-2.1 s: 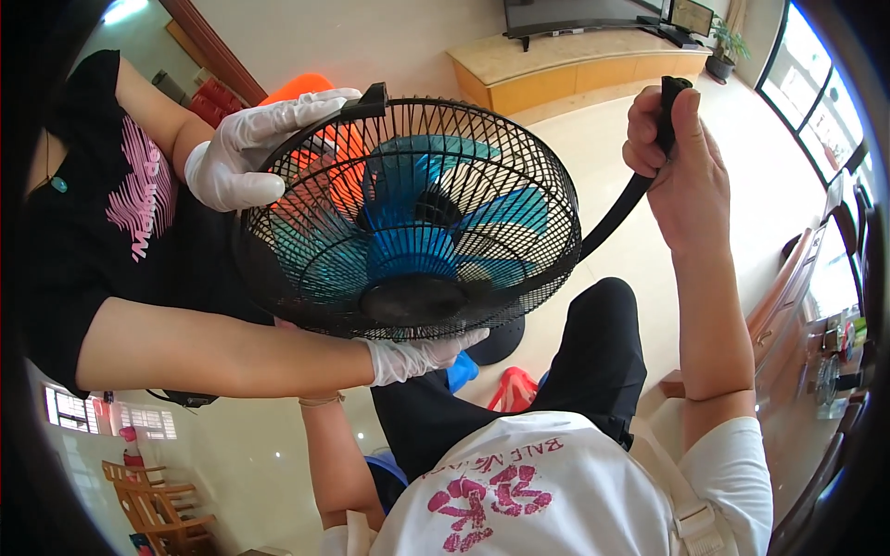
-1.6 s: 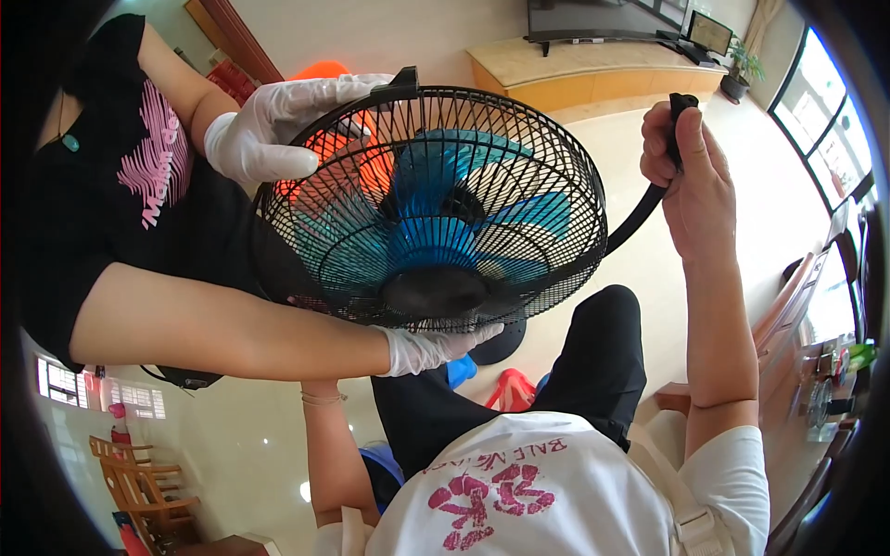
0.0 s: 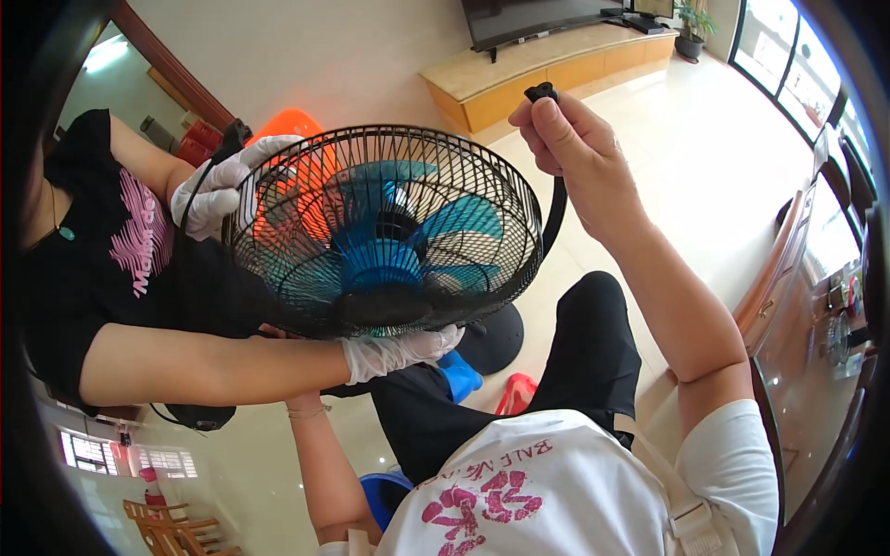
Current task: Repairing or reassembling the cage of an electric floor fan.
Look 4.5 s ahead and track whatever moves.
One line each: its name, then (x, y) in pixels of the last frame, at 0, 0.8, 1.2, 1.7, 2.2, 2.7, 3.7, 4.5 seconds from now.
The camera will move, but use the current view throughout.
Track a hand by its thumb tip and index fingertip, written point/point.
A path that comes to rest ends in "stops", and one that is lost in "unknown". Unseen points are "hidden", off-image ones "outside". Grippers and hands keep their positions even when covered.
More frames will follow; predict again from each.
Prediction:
black plastic fan guard rim band: (553, 222) (546, 219) (530, 211) (513, 210) (519, 207) (521, 213) (519, 214) (512, 185)
left hand: (289, 335)/(269, 323) (232, 324)/(244, 311) (220, 310)/(234, 294) (229, 298)/(234, 261) (222, 276)/(234, 247) (211, 274)/(230, 250) (214, 277)/(214, 249) (225, 288)/(219, 258)
right hand: (536, 100)/(514, 127) (534, 85)/(507, 115) (511, 96)/(490, 121) (497, 96)/(482, 123) (473, 99)/(462, 116) (455, 111)/(461, 125) (428, 117)/(439, 115) (447, 95)/(453, 98)

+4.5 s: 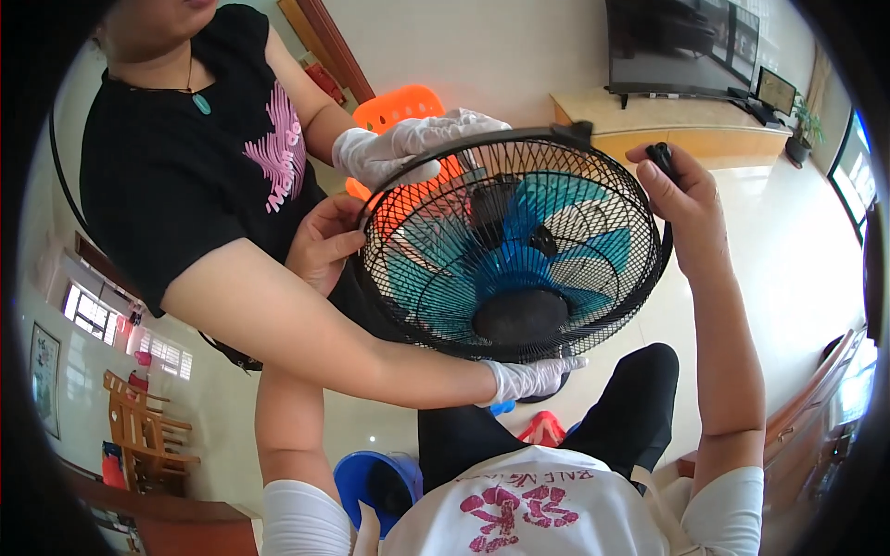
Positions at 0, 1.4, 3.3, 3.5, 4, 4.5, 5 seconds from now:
black plastic fan guard rim band: (662, 257) (646, 287) (651, 271) (654, 263) (651, 272) (628, 285) (639, 299)
left hand: (361, 238)/(362, 207) (342, 221)/(351, 192) (404, 192)/(428, 166) (404, 195)/(432, 174) (396, 198)/(421, 161) (319, 395)/(323, 377) (530, 167)/(519, 115)
right hand: (638, 163)/(633, 162) (612, 149)/(607, 157) (565, 166)/(563, 142) (560, 170)/(549, 140) (557, 163)/(552, 154) (547, 165)/(539, 155) (523, 147)/(522, 138)

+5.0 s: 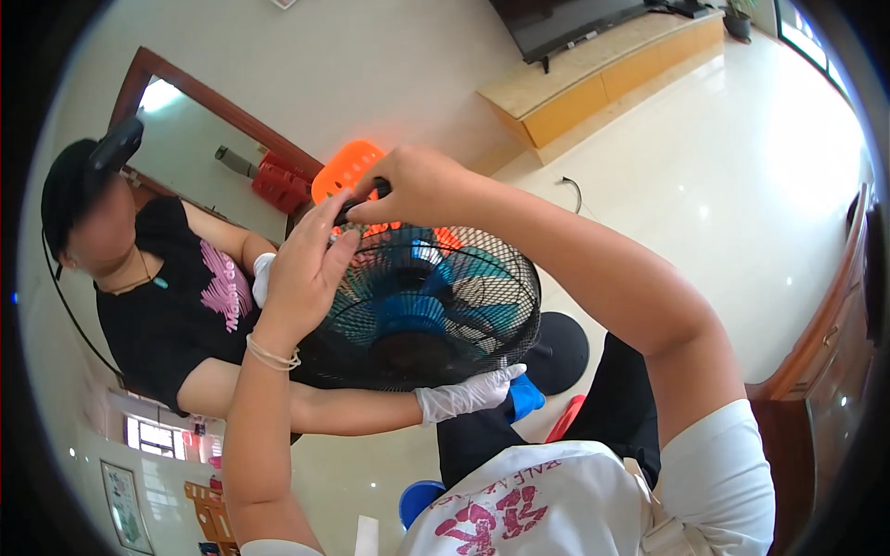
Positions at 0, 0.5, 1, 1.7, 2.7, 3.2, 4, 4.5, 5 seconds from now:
black plastic fan guard rim band: (537, 295) (543, 269) (523, 306) (525, 263) (390, 210) (405, 209) (437, 216) (447, 237) (433, 229)
left hand: (354, 241)/(342, 194) (329, 230)/(330, 196) (296, 224)/(296, 187) (339, 243)/(332, 201) (367, 248)/(364, 198) (368, 247)/(366, 206) (362, 246)/(360, 208) (344, 255)/(335, 217) (345, 261)/(332, 207)
right hand: (354, 220)/(368, 201) (380, 141)/(404, 149) (351, 98)/(373, 106) (365, 201)/(369, 201) (348, 148)/(346, 193) (362, 126)/(355, 159) (452, 114)/(424, 125) (497, 285)/(498, 242) (502, 269)/(492, 238)

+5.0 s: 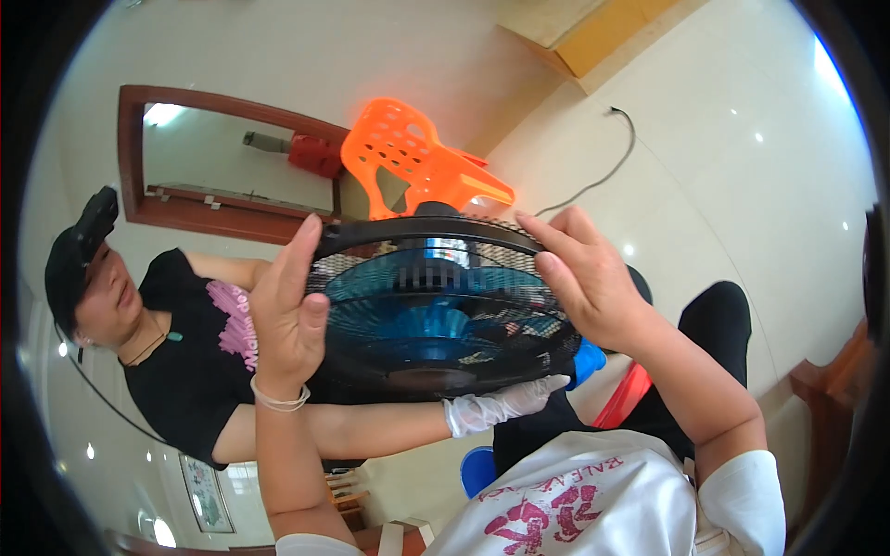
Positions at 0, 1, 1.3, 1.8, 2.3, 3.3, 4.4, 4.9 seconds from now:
black plastic fan guard rim band: (438, 227) (410, 228) (408, 222) (392, 226) (386, 231) (483, 226) (463, 243) (441, 253)
small metal screw: hidden hidden hidden hidden hidden (671, 249) (643, 273) (560, 323)
left hand: (325, 298)/(309, 222) (337, 294)/(323, 206) (330, 292)/(322, 198) (337, 295)/(324, 195) (363, 320)/(361, 214) (333, 317)/(325, 215) (287, 302)/(272, 195) (261, 309)/(253, 198)
right hand: (540, 264)/(525, 219) (506, 246)/(467, 215) (491, 240)/(454, 206) (479, 235)/(417, 206) (436, 237)/(409, 214) (687, 233)/(646, 226) (648, 279)/(633, 265) (561, 327)/(562, 327)

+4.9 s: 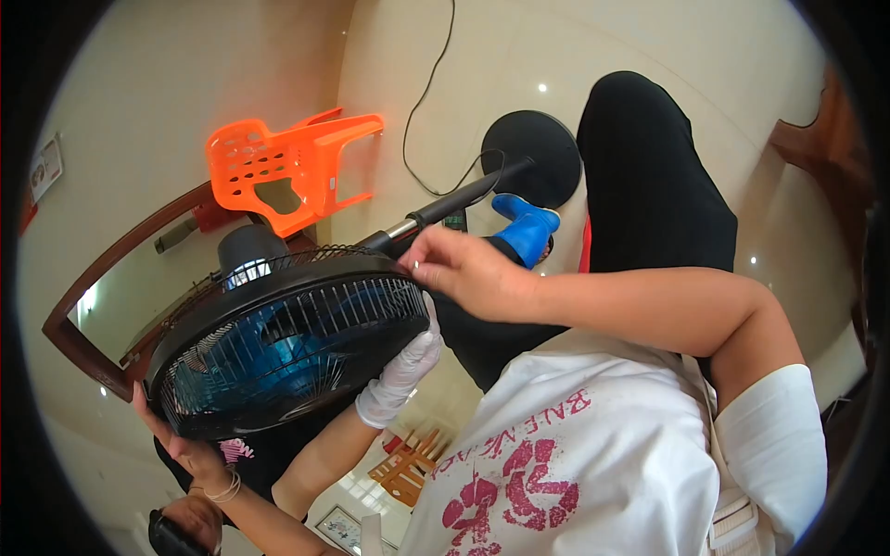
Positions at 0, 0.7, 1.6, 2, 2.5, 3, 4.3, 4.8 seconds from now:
black plastic fan guard rim band: (264, 288) (274, 315) (276, 321) (276, 311) (249, 310) (176, 384) (190, 373) (191, 378)
small metal screw: (414, 265) (421, 285) (415, 286) hidden hidden hidden hidden hidden
left hand: (171, 458)/(132, 380) (159, 457)/(136, 374) (184, 477)/(142, 401) (190, 462)/(148, 389) (194, 447)/(165, 370) (202, 449)/(170, 375) (213, 403)/(163, 372) (213, 411)/(170, 369)
right hand: (418, 269)/(420, 267) (424, 293)/(432, 280) (421, 293)/(429, 275) (429, 291)/(431, 277) (441, 262)/(435, 254) (178, 373)/(160, 389) (177, 381)/(167, 364) (186, 391)/(179, 370)

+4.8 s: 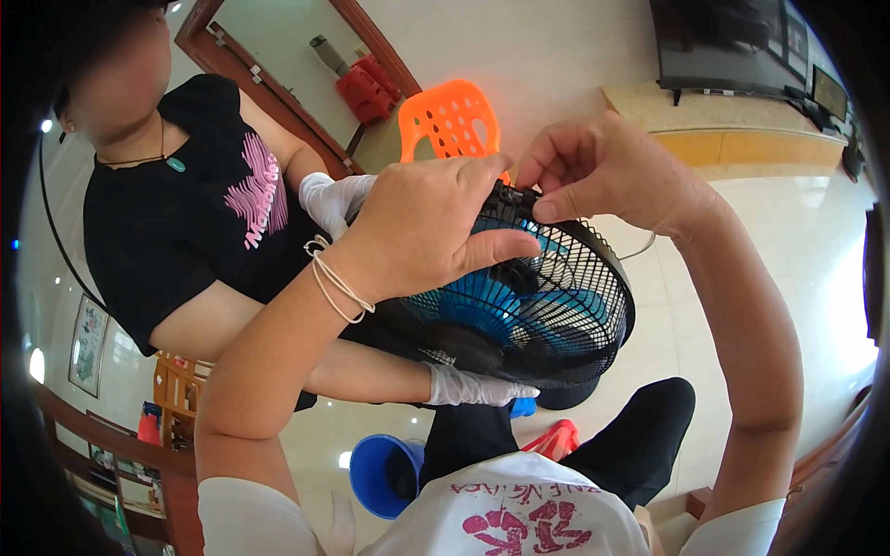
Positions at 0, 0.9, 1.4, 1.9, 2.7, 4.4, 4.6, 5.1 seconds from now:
black plastic fan guard rim band: (587, 239) (599, 227) (601, 226) (594, 229) (597, 253) (599, 253) (600, 250) (608, 254)
small metal screw: hidden hidden hidden (518, 181) (504, 195) (508, 192) (509, 191) (517, 198)
left hand: (535, 254)/(500, 164) (544, 236)/(512, 145) (553, 260)/(518, 150) (542, 275)/(513, 152) (527, 305)/(509, 162) (476, 300)/(515, 148) (476, 303)/(526, 141) (499, 301)/(537, 139)
right hand: (537, 212)/(527, 191) (540, 192)/(534, 172) (559, 195)/(550, 173) (547, 197)/(538, 174) (534, 212)/(529, 189) (533, 211)/(527, 189) (535, 210)/(529, 189) (539, 210)/(535, 196)

